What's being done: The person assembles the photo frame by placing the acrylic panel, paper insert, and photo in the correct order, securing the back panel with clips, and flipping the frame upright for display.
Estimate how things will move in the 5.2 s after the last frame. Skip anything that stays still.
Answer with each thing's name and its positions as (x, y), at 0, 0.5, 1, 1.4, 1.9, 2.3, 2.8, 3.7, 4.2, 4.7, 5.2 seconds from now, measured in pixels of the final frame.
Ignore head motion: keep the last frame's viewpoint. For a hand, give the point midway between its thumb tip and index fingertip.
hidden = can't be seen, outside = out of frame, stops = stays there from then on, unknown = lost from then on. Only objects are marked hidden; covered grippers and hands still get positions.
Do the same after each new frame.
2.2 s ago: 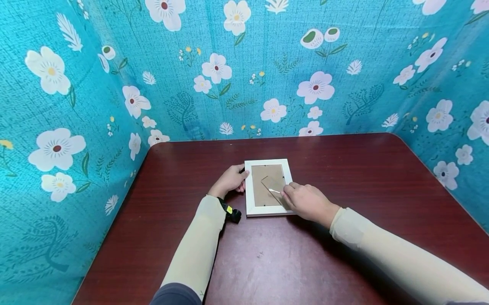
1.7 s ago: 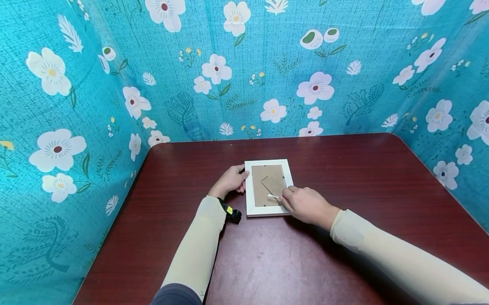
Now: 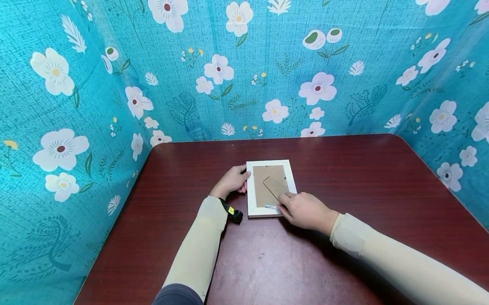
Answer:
yellow-handled screwdriver: (281, 208) (280, 207) (280, 207) (280, 206) (280, 206) (280, 206) (279, 206) (278, 204) (275, 203) (273, 198) (271, 191)
right hand: (287, 208) (286, 207) (285, 207) (285, 206) (285, 206) (285, 206) (285, 206) (282, 206) (281, 204) (279, 196) (277, 191)

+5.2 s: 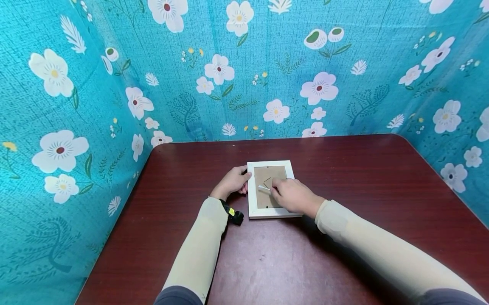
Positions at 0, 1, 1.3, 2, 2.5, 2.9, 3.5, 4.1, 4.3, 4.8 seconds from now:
yellow-handled screwdriver: (272, 192) (268, 184) (267, 182) stops
right hand: (278, 192) (272, 184) (272, 180) stops

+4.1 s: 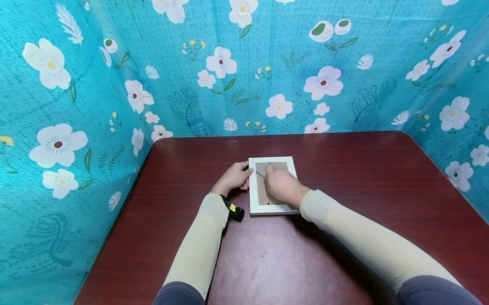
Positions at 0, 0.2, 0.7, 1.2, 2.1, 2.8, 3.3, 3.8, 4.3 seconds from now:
yellow-handled screwdriver: (267, 179) (267, 178) (266, 178) (267, 178) (267, 179) (271, 181) (272, 182) (293, 178) (306, 174)
right hand: (273, 176) (271, 177) (272, 178) (272, 178) (273, 179) (276, 179) (275, 180) (296, 179) (308, 176)

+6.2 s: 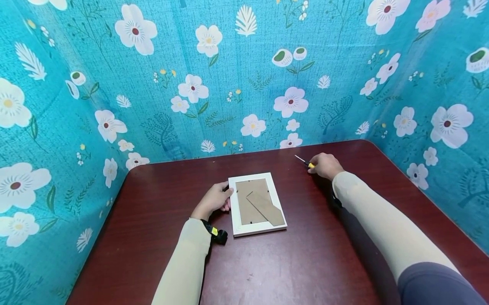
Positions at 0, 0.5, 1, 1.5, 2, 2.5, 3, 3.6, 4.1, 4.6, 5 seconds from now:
right hand: (314, 168) (315, 168) (315, 169) (317, 168) (322, 168) (318, 169) (305, 170) (290, 191) (281, 198) (279, 196) (278, 193)

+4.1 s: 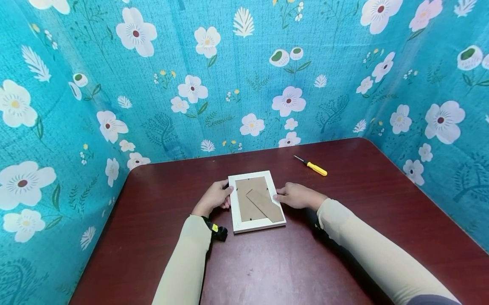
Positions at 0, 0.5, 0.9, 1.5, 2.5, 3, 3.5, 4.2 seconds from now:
white wooden photo frame: (255, 200) (255, 199) (254, 197) (252, 188) (248, 186) (247, 187) (249, 182) (250, 172)
left hand: (237, 183) (237, 184) (236, 182) (232, 174) (226, 169) (225, 169) (228, 165) (241, 164)
right hand: (279, 195) (278, 193) (276, 190) (276, 180) (272, 188) (270, 192) (273, 189) (266, 186)

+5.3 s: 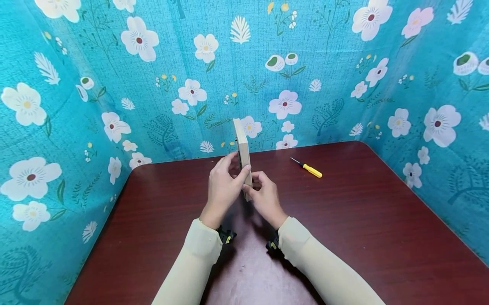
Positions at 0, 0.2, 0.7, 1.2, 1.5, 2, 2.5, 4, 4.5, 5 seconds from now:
white wooden photo frame: (244, 159) (243, 160) (243, 159) (243, 161) (241, 162) (235, 165) (234, 171) (243, 182) stops
left hand: (248, 159) (248, 158) (249, 159) (246, 159) (241, 159) (231, 159) (223, 160) (226, 169) stops
right hand: (248, 181) (247, 182) (248, 184) (245, 186) (242, 186) (242, 188) (250, 183) (272, 165) (269, 168) (269, 171)

